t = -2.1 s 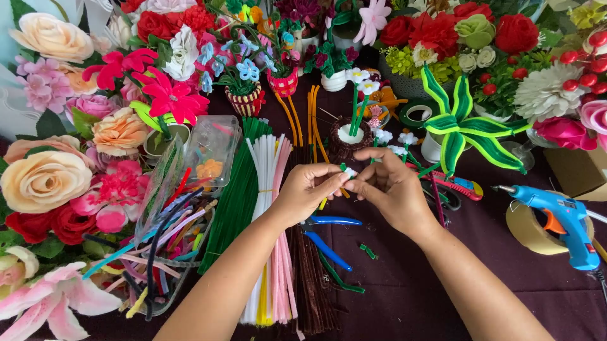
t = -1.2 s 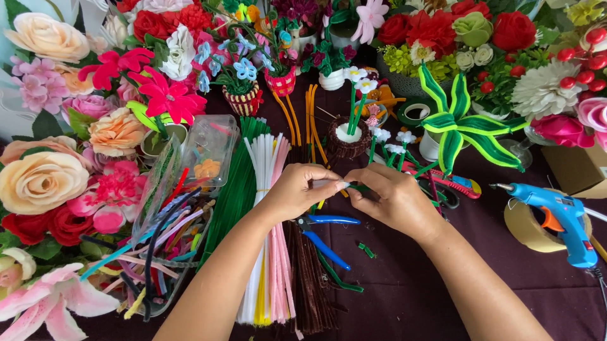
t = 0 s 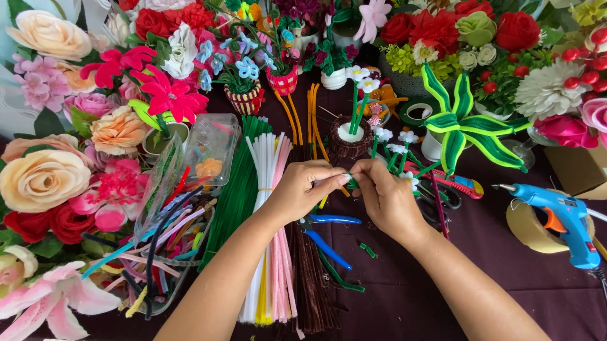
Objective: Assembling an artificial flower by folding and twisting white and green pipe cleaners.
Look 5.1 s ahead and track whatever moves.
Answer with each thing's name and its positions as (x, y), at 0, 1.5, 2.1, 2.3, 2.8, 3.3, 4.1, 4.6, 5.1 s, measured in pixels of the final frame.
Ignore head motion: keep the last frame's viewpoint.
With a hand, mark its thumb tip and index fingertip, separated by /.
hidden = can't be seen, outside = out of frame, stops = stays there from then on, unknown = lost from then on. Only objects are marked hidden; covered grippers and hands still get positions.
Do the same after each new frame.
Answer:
white pipe cleaner flower with green stem: (349, 178) (343, 176) (347, 178) (347, 175) (344, 172) (349, 179) (348, 166) (347, 174) (350, 199)
left hand: (345, 178)/(353, 174) (332, 168)/(346, 160) (341, 178)/(342, 180) (339, 177)/(341, 183) (329, 173)/(332, 183) (342, 176)/(343, 199) (340, 170)/(345, 190) (338, 177)/(340, 195) (338, 196)/(331, 212)
right hand: (354, 176)/(352, 175) (354, 179)/(350, 176) (352, 175)/(351, 177) (352, 174)/(357, 179) (353, 181)/(352, 174) (350, 188)/(344, 179) (347, 175)/(349, 171) (348, 181)/(347, 180) (347, 199)/(343, 199)

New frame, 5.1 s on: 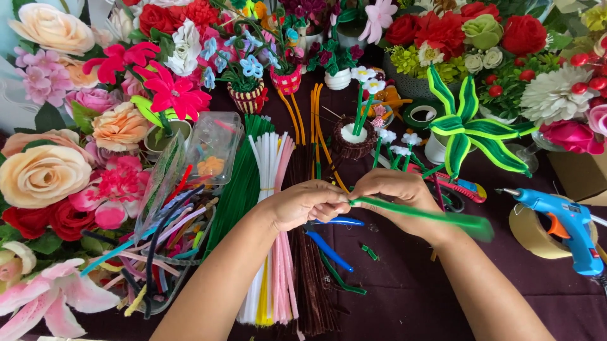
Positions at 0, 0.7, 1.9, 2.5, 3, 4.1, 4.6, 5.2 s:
white pipe cleaner flower with green stem: (354, 201) (358, 187) (358, 189) (346, 175) (351, 195) (350, 186) (348, 166) (331, 165)
left hand: (341, 197)/(334, 214) (347, 190)/(352, 208) (347, 190)/(351, 212) (337, 175)/(338, 197) (343, 191)/(333, 210) (343, 181)/(344, 195) (350, 180)/(348, 159) (333, 161)/(337, 155)
right hand: (351, 201)/(347, 201) (358, 191)/(358, 187) (358, 184)/(356, 184) (371, 167)/(409, 125) (366, 198)/(354, 191) (356, 178)/(363, 184) (361, 178)/(359, 176) (349, 180)/(340, 197)

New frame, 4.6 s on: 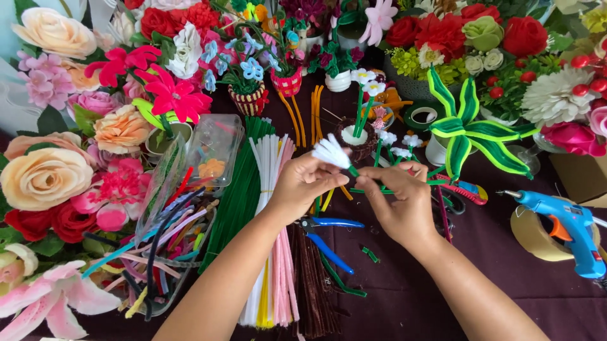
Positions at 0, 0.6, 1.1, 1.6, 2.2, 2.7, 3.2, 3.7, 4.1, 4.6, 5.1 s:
white pipe cleaner flower with green stem: (349, 168) (332, 166) (317, 157) (326, 134) (359, 159) (367, 166) (367, 168) (367, 173) (365, 175) (352, 166) (356, 174)
left hand: (350, 181)/(349, 160) (334, 162)/(338, 156) (317, 148)/(322, 142) (326, 120)/(335, 116) (368, 169)/(368, 170) (365, 171)/(365, 164) (361, 170)/(364, 166) (363, 172)/(363, 169) (362, 172)/(364, 172) (346, 161)/(349, 161) (352, 166)/(352, 167)
right hand: (362, 179)/(360, 178) (350, 181)/(341, 198) (346, 184)/(337, 199) (348, 184)/(339, 196) (366, 142)/(366, 127) (372, 144)/(374, 132) (368, 148)/(376, 132) (363, 154)/(371, 135) (361, 172)/(357, 168) (371, 179)/(363, 165) (376, 195)/(366, 178)

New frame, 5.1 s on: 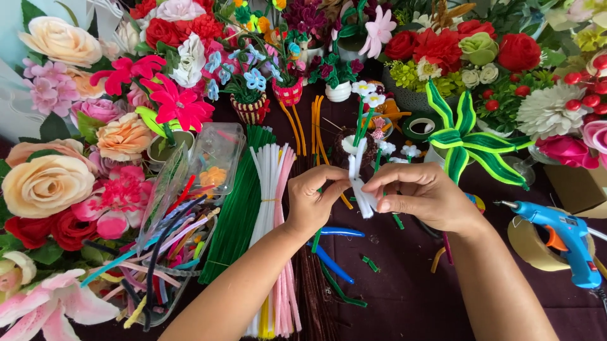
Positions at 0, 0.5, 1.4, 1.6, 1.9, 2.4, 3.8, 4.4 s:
white pipe cleaner flower with green stem: (358, 185) (359, 183) (364, 183) (361, 182) (366, 185) (366, 182) (348, 168) (339, 165)
left hand: (353, 176)/(354, 178) (358, 182)/(359, 179) (368, 189)/(369, 186) (365, 185)/(365, 181) (366, 185)/(363, 181) (372, 196)/(367, 172) (350, 168)/(352, 167) (342, 170)/(345, 168)
right hand: (377, 205)/(367, 189) (369, 200)/(360, 190) (379, 179)/(378, 181) (378, 179)/(379, 177) (363, 185)/(375, 186) (361, 179)/(361, 181) (362, 197)/(363, 185) (366, 183)/(363, 179)

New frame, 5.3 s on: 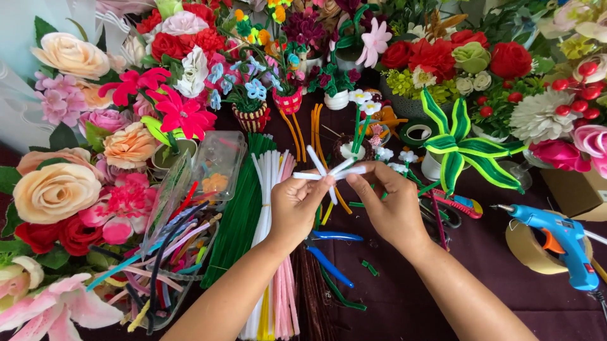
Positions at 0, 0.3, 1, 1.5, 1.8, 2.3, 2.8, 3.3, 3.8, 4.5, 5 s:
white pipe cleaner flower with green stem: (330, 177) (322, 173) (317, 173) (319, 173) (312, 171) (308, 168) (300, 165) (315, 171) (333, 186) (337, 187) (342, 190)
left hand: (332, 179)/(334, 173) (322, 174)/(325, 173) (323, 171)/(320, 174) (317, 175)/(316, 168) (317, 175)/(314, 163) (313, 172)/(312, 167) (304, 166)/(302, 164) (318, 174)/(318, 170) (336, 184)/(336, 189) (335, 183)/(339, 184) (347, 192)/(348, 188)
right hand: (351, 174)/(350, 173) (340, 184)/(336, 185) (334, 188)/(340, 186) (326, 196)/(330, 202) (352, 172)/(357, 163) (324, 194)/(329, 191) (335, 184)/(333, 206) (353, 171)/(344, 175) (358, 187)/(343, 186) (349, 199)/(347, 198) (347, 197)/(352, 193)

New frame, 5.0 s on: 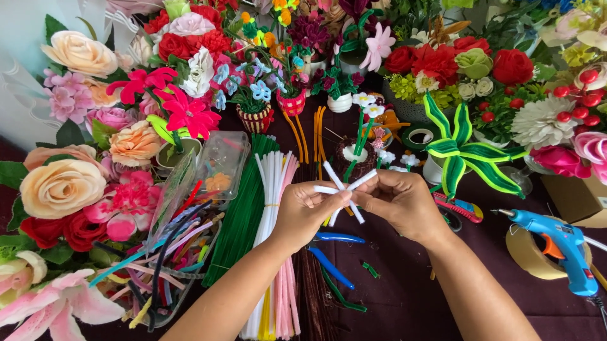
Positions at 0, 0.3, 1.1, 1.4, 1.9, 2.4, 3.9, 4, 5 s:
white pipe cleaner flower with green stem: (345, 192) (343, 190) (341, 189) (342, 189) (341, 189) (334, 186) (337, 184) (332, 180) (335, 202)
left hand: (350, 195)/(351, 191) (347, 191)/(349, 190) (344, 190)/(346, 193) (343, 190)/(346, 190) (346, 191)/(347, 191) (334, 188)/(336, 186) (338, 188)/(340, 184) (331, 183)/(333, 179) (327, 212)/(332, 202)
right hand: (349, 200)/(354, 196) (350, 194)/(350, 183) (349, 189)/(350, 186) (347, 189)/(358, 192) (350, 188)/(350, 189) (360, 178)/(354, 167) (355, 181)/(350, 183) (340, 200)/(342, 184) (350, 191)/(338, 185)

